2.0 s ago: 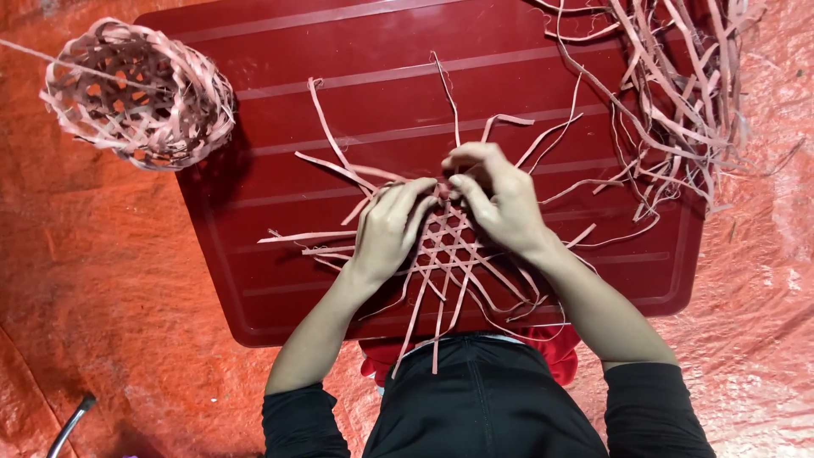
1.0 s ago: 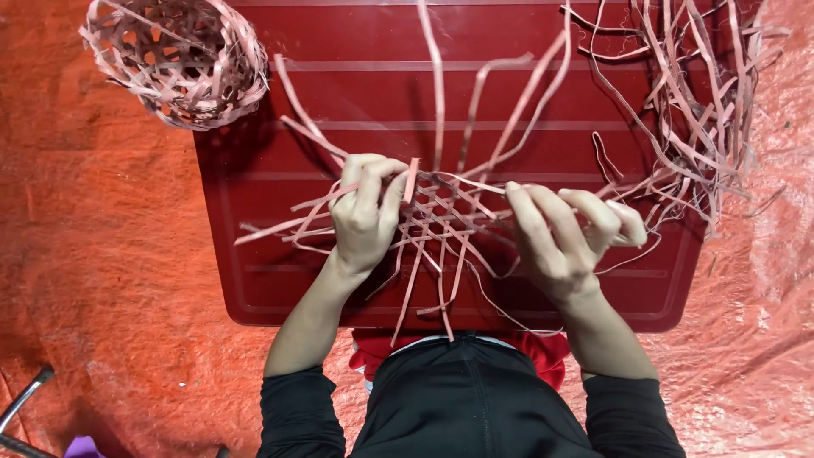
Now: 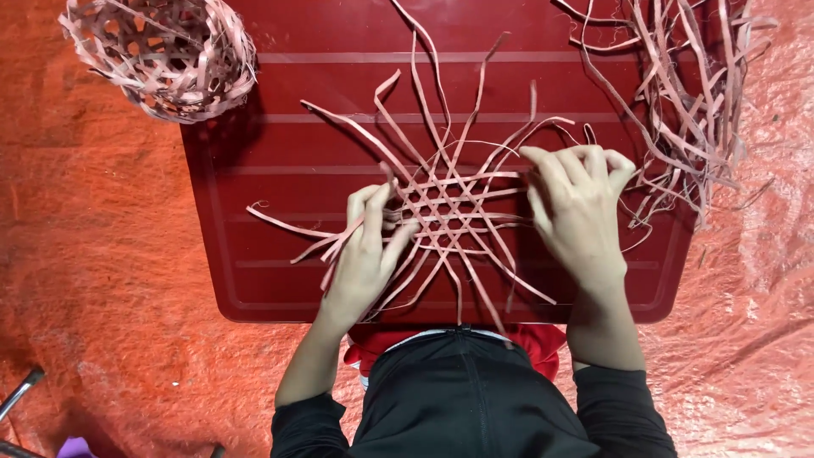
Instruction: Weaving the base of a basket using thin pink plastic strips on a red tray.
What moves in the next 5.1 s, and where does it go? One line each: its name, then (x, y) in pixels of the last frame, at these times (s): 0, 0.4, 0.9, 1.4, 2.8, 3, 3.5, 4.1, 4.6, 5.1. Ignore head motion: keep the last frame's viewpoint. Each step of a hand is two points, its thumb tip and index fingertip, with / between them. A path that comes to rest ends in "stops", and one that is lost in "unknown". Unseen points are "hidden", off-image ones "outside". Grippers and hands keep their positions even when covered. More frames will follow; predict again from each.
pink woven lattice basket base: (439, 210) (420, 229) (425, 227) (430, 234) (436, 234) (438, 231) stops
left hand: (411, 228)/(391, 187) (346, 315)/(329, 263) (396, 257)/(409, 237) (404, 260)/(419, 245) (411, 257)/(422, 249) (417, 254)/(427, 249) (421, 252)/(429, 246) (407, 233)/(423, 224) stops
right hand: (534, 185)/(528, 151) (524, 178)/(518, 153) (462, 212)/(435, 190) (445, 185)/(444, 167) (446, 179)/(441, 175) (447, 181)/(443, 176) (449, 180)/(445, 175) (450, 179)/(445, 175) (452, 173)/(445, 173) (453, 171)/(447, 172)

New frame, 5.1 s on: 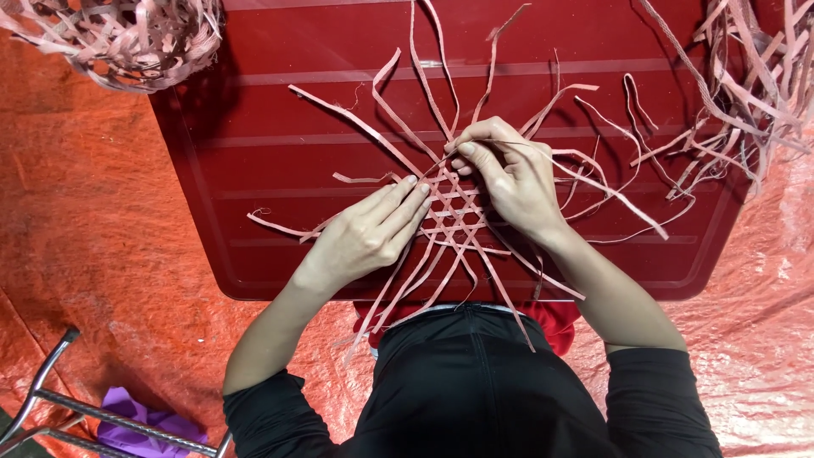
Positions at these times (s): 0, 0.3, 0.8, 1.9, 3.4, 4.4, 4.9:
pink woven lattice basket base: (446, 210) (446, 212) (446, 211) (441, 216) (435, 211) (439, 214) (441, 228)
left hand: (412, 216)/(425, 205) (410, 218)/(424, 206) (423, 225)/(434, 211) (424, 173)/(443, 160) (429, 165)/(437, 162) (432, 169)/(440, 164) (440, 184)/(445, 170)
right hand: (458, 143)/(451, 145) (459, 143)/(452, 145) (459, 140)/(452, 143) (465, 153)/(456, 131) (460, 162)/(450, 158) (464, 175)/(448, 169) (478, 181)/(469, 175)

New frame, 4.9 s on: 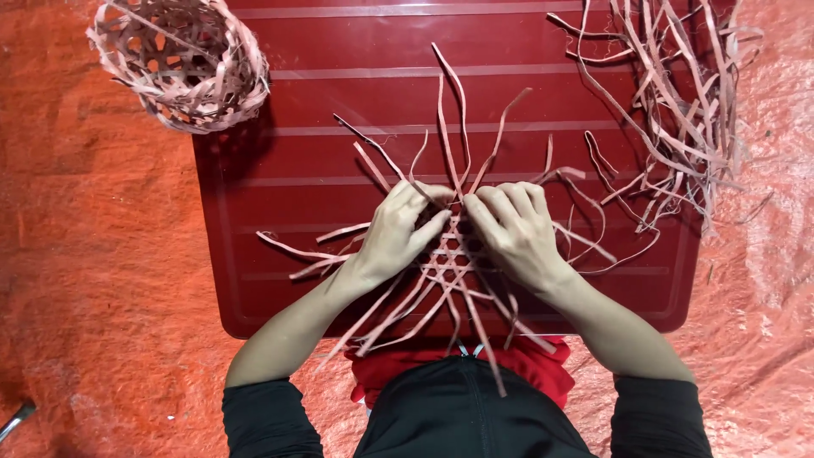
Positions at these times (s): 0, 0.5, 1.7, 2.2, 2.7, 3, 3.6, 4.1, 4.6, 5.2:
left hand: (445, 210)/(449, 198) (439, 204)/(449, 202) (446, 201)/(453, 195) (455, 199)/(459, 186) (462, 204)/(463, 197) (455, 198)/(453, 194) (458, 201)/(457, 195) (453, 203)/(463, 173) (450, 212)/(456, 208) (439, 199)/(438, 149)
right hand: (478, 203)/(470, 199) (474, 216)/(462, 202) (484, 206)/(475, 182) (496, 198)/(488, 186) (495, 213)/(492, 217) (499, 213)/(497, 219) (480, 217)/(469, 200) (470, 210)/(462, 207) (467, 209)/(465, 206) (465, 210)/(469, 193)

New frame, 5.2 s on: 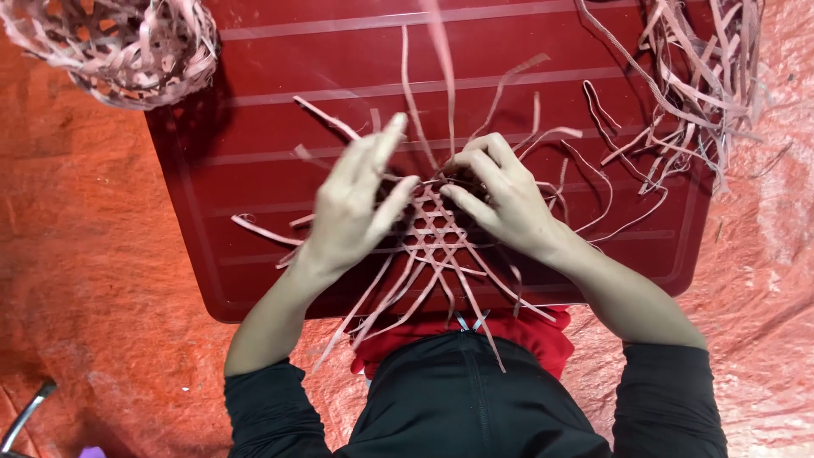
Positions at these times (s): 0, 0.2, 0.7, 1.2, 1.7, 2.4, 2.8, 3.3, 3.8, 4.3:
pink woven lattice basket base: (432, 221) (429, 213) (444, 213) (430, 198) (432, 196) (444, 203) (432, 210) (423, 213) (427, 213) (429, 217)
left hand: (413, 174)/(404, 118) (401, 178)/(363, 146) (423, 243)/(432, 190) (433, 205)/(401, 169) (416, 280)/(422, 223) (418, 223)/(407, 153) (416, 219)/(406, 145) (393, 187)/(408, 160) (407, 193)/(420, 168) (409, 197)/(422, 175)
right hand: (445, 184)/(448, 164) (459, 179)/(461, 170) (489, 168)/(492, 162) (477, 194)/(481, 177) (486, 198)/(471, 181) (527, 214)/(503, 186) (473, 225)/(453, 200) (440, 191)/(430, 167) (442, 190)/(433, 171) (442, 187)/(434, 175)

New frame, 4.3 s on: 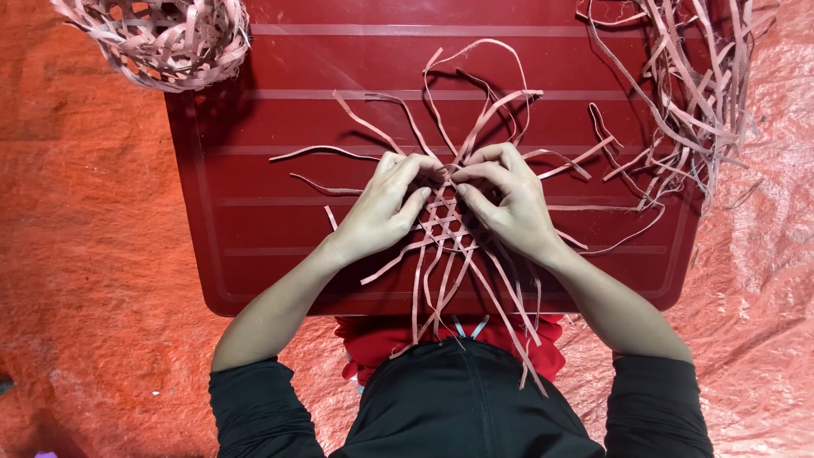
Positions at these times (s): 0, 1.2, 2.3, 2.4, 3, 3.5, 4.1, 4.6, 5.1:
left hand: (428, 194)/(443, 172) (449, 222)/(451, 177) (457, 246)/(454, 184) (453, 248)/(452, 185) (451, 238)/(453, 184) stops
right hand: (461, 186)/(455, 174) (472, 224)/(465, 173) (473, 239)/(469, 185) (479, 253)/(472, 191) (483, 232)/(476, 195) (485, 230)/(478, 197) (484, 231)/(469, 184) (485, 231)/(470, 192) (481, 248)/(469, 190)

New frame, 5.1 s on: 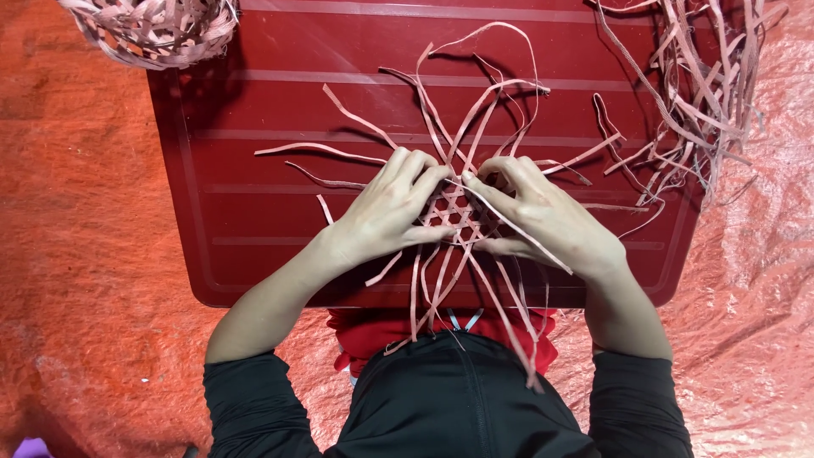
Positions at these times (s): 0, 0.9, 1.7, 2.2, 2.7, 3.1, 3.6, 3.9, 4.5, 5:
pink woven lattice basket base: (455, 210) (457, 209) (459, 212) (459, 210) (464, 211) (463, 212) (462, 211) (462, 209) (441, 218) (442, 219)
left hand: (449, 228)/(449, 174) (445, 235)/(452, 174) (460, 250)/(454, 177) (469, 239)/(451, 183) (465, 241)/(454, 181) (465, 241)/(457, 177) (472, 245)/(457, 175) (471, 244)/(459, 175) (430, 195)/(445, 181) (424, 243)/(450, 185)
right hand: (477, 242)/(466, 182) (474, 237)/(464, 180) (490, 238)/(468, 188) (484, 232)/(470, 187) (517, 226)/(488, 191) (511, 225)/(484, 190) (500, 226)/(491, 195) (502, 222)/(489, 193) (460, 241)/(456, 205) (439, 256)/(439, 204)

